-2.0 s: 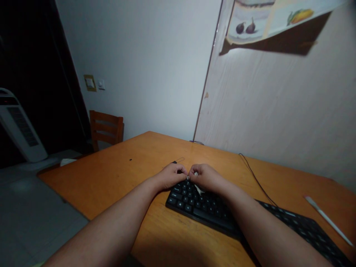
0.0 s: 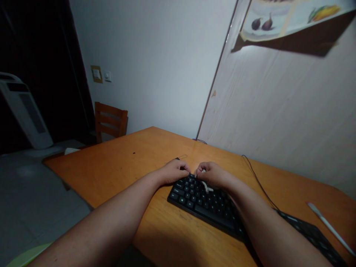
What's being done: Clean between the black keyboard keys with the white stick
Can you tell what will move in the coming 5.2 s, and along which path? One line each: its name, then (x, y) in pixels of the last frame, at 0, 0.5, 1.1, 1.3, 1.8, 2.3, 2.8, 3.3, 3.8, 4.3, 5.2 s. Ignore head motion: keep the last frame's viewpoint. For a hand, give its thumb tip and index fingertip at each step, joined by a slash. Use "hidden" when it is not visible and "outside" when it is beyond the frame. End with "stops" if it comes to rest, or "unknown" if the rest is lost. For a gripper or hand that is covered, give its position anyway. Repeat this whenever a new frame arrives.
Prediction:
small crumpled white wipe: (205, 184) (206, 185) (207, 184) (207, 184) (208, 185) (207, 186) (207, 185) (213, 184) (213, 185) (212, 177) (211, 188)
left hand: (187, 175)/(190, 175) (187, 175)/(190, 176) (188, 175)/(190, 175) (187, 175)/(189, 175) (188, 175)/(190, 176) (188, 175)/(190, 176) (188, 175)/(190, 176) (187, 175)/(189, 175) (187, 175)/(190, 176) (189, 173)/(189, 175) (194, 154)/(194, 157)
right hand: (199, 178)/(198, 177) (200, 179)/(198, 177) (200, 178)/(199, 177) (199, 179)/(199, 177) (200, 179)/(199, 177) (199, 179)/(199, 177) (199, 179)/(199, 177) (204, 178)/(204, 177) (204, 180)/(204, 179) (210, 171)/(210, 170) (207, 175)/(205, 176)

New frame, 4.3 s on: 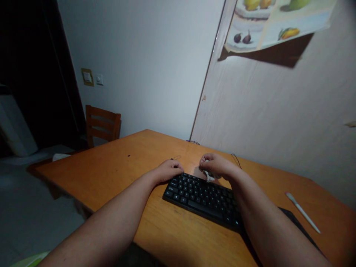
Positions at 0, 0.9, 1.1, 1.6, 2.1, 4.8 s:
small crumpled white wipe: (204, 174) (203, 185) (198, 174) (194, 177) stops
left hand: (183, 172)/(183, 174) (187, 154)/(187, 157) (190, 164)/(189, 167) (191, 173)/(190, 175) stops
right hand: (202, 169)/(202, 168) (199, 173)/(198, 174) (197, 174)/(194, 175) (201, 181)/(195, 181) (201, 178)/(195, 177) (203, 180)/(195, 181)

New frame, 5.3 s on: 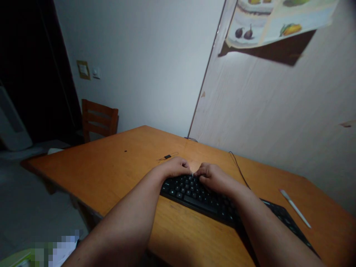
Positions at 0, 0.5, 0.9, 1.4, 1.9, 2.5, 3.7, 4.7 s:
left hand: (190, 173)/(188, 175) (189, 173)/(188, 174) (189, 173)/(188, 175) (190, 174)/(188, 175) (186, 167)/(188, 174) (189, 160)/(188, 172) (189, 168)/(186, 173) (190, 170)/(186, 174)
right hand: (203, 180)/(193, 180) (205, 179)/(194, 179) (205, 178)/(196, 178) (206, 179)/(198, 179) (203, 179)/(195, 180) (197, 178)/(190, 180) (203, 179)/(194, 180) (212, 169)/(204, 168)

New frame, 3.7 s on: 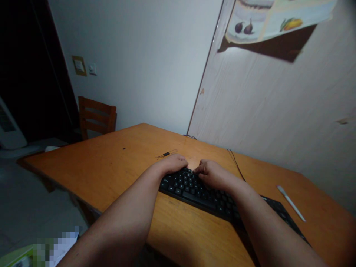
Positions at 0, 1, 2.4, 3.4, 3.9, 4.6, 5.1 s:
small crumpled white wipe: (193, 171) hidden (199, 173) hidden hidden (205, 176) (205, 175)
left hand: (187, 165)/(185, 170) (188, 167)/(185, 171) (192, 173)/(197, 175) (192, 173)/(197, 175) (192, 173)/(197, 175) (192, 175)/(200, 175) (193, 175)/(201, 176)
right hand: (202, 176)/(193, 177) (211, 166)/(203, 165) (208, 179)/(202, 180) (208, 178)/(201, 179) (208, 176)/(202, 176) (212, 179)/(207, 181) (212, 178)/(208, 182)

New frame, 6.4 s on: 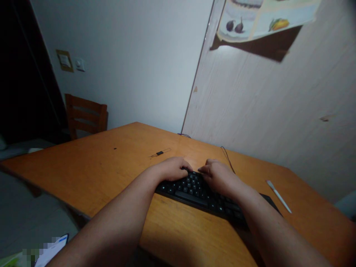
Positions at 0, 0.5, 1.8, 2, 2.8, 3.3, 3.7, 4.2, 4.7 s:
right hand: (204, 175)/(200, 177) (202, 176)/(195, 177) (210, 180)/(206, 182) (210, 179)/(207, 181) (213, 177)/(208, 178) (217, 183)/(212, 186) (217, 183)/(211, 186) (215, 180)/(210, 183) (224, 183)/(217, 186)

